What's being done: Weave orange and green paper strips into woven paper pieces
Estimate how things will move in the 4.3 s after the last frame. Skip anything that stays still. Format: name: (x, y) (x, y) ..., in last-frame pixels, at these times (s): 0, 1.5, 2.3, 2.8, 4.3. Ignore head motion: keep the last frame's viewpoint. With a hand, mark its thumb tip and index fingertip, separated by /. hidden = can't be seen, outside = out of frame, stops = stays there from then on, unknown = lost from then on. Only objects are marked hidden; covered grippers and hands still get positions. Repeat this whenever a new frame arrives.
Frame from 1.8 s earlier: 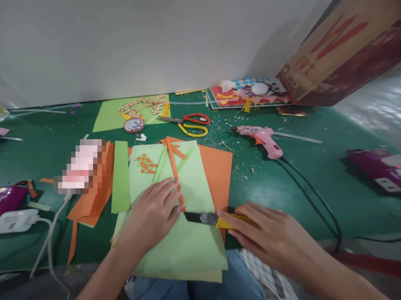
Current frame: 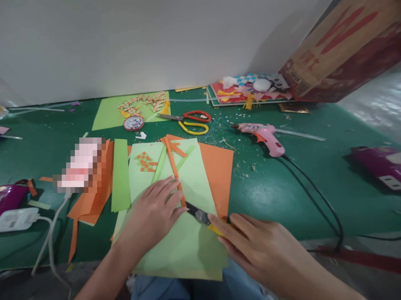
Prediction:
yellow utility knife: (215, 227) (212, 217) (219, 227) (213, 212) (211, 211)
long orange paper strip: (176, 174) (177, 173) (183, 181) (183, 181) (180, 180)
left hand: (184, 204)/(182, 196) (184, 207)/(184, 199) (194, 212)/(187, 196) (195, 212)/(187, 195) (166, 192)/(182, 183)
right hand: (224, 233)/(210, 218) (221, 224)/(207, 207) (228, 233)/(214, 216) (219, 216)/(209, 203) (218, 218)/(207, 203)

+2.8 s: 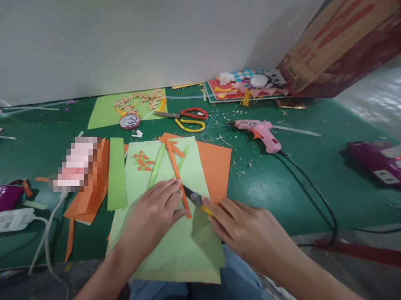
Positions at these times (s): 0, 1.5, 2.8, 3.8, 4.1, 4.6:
left hand: (190, 210)/(183, 194) (161, 190)/(178, 182) (178, 201)/(183, 188) (187, 190)/(191, 177) (189, 196)/(187, 175) (188, 195)/(185, 177)

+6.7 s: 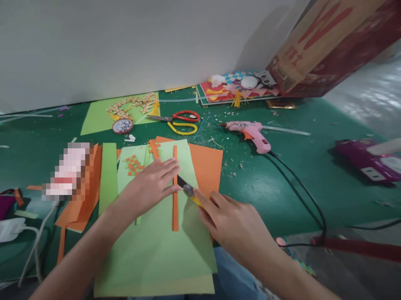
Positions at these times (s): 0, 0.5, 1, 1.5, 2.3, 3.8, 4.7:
yellow utility knife: (197, 200) (195, 198) (193, 183) (195, 196) (192, 183) (203, 173) (203, 173)
long orange paper strip: (175, 188) (175, 188) (175, 188) (178, 207) (177, 206) (172, 206) (164, 187)
long green paper strip: (145, 161) (145, 161) (145, 161) (145, 161) (145, 161) (145, 161) (134, 189)
left hand: (180, 186)/(180, 167) (180, 191)/(178, 167) (180, 191)/(179, 168) (182, 194)/(177, 182) (182, 196)/(176, 170) (125, 183)/(133, 179) (131, 183)/(135, 170)
right hand: (204, 204)/(195, 190) (202, 200)/(194, 188) (196, 187)/(190, 175) (201, 201)/(193, 188) (196, 187)/(190, 176) (168, 220)/(164, 199) (157, 186)/(152, 175)

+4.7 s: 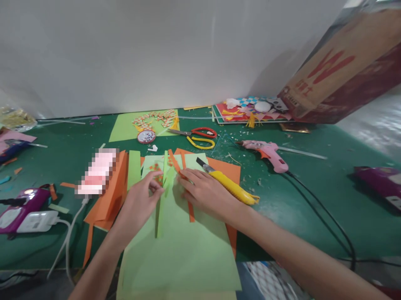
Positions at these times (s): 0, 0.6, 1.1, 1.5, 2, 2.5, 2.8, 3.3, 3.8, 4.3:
long orange paper strip: (189, 193) (190, 192) (190, 192) (190, 192) (190, 192) (190, 192) (190, 192) (190, 192) (189, 186) (189, 185)
long green paper strip: (163, 192) (152, 193) (152, 181) (152, 185) (160, 175) (202, 183) (195, 185) (197, 183) (195, 180) (197, 163)
thin green paper strip: (171, 177) (174, 183) (178, 190) (181, 159) hidden hidden hidden hidden hidden hidden
left hand: (160, 186)/(163, 175) (158, 188)/(156, 175) (176, 212)/(176, 215) (151, 192)/(152, 185) (161, 185)/(156, 187) (204, 181)/(201, 183) (192, 183)/(193, 185) (182, 177)/(185, 175) (189, 184)/(187, 185) (200, 192)/(201, 191)
right hand: (182, 192)/(177, 180) (181, 194)/(175, 186) (188, 189)/(171, 190) (192, 167)/(178, 168) (201, 165)/(191, 163) (215, 185)/(207, 184) (220, 185)/(211, 183) (199, 216)/(197, 201) (210, 212)/(198, 202) (218, 189)/(203, 184)

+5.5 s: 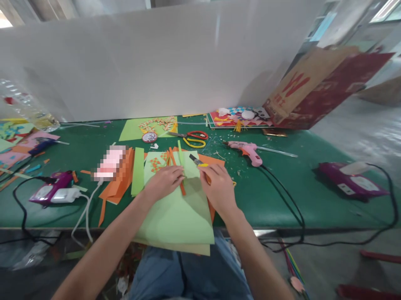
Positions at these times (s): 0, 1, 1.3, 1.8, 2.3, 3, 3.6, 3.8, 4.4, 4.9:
yellow utility knife: (203, 166) (203, 166) (206, 166) (207, 168) (214, 196) (213, 200) (210, 203) (207, 203) (206, 200) (204, 194)
right hand: (202, 171)/(194, 169) (206, 177)/(203, 169) (214, 178)/(203, 167) (214, 177)/(204, 167) (215, 198)/(210, 192) (217, 203)/(211, 198) (215, 208)/(210, 199) (210, 208)/(205, 198) (211, 204)/(206, 195) (208, 198)/(203, 191)

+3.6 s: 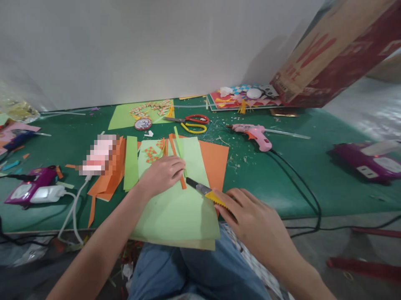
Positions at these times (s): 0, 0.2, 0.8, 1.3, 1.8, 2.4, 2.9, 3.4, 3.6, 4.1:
yellow utility knife: (213, 196) (210, 196) (209, 192) (207, 185) (207, 186) (207, 187) (205, 181) (216, 182) (221, 190) (210, 184)
left hand: (183, 169)/(186, 171) (181, 170)/(186, 171) (180, 170)/(186, 171) (179, 169)/(186, 171) (187, 171)/(186, 170) (187, 173)/(185, 171) (187, 173)/(185, 172) (190, 177)/(186, 170) (189, 175)/(186, 171) (187, 169)/(187, 170)
right hand: (220, 202)/(214, 192) (215, 203)/(208, 191) (215, 198)/(208, 187) (211, 191)/(205, 182) (211, 192)/(205, 181) (213, 194)/(207, 183) (213, 188)/(205, 177) (222, 187)/(215, 178) (228, 195)/(219, 186) (216, 188)/(208, 181)

